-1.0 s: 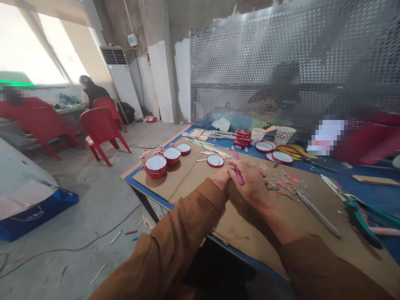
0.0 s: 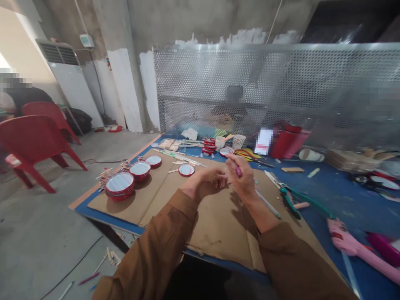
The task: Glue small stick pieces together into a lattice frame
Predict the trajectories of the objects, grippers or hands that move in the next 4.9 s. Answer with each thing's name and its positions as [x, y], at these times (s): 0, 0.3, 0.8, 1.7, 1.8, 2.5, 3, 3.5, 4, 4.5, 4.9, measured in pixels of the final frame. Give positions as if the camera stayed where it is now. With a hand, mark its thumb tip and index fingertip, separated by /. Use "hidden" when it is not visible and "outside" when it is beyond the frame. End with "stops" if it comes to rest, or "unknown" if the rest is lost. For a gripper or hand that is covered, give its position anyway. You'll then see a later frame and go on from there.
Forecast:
pink craft knife: [237, 168] [260, 170] [250, 171] stops
right hand: [223, 164]/[219, 158] [248, 157]/[242, 165] [237, 162]/[237, 167] [235, 163]/[235, 167] [234, 162]/[234, 168] [235, 163]/[235, 168] [233, 163]/[234, 168] [238, 162]/[238, 166] [234, 163]/[235, 167] stops

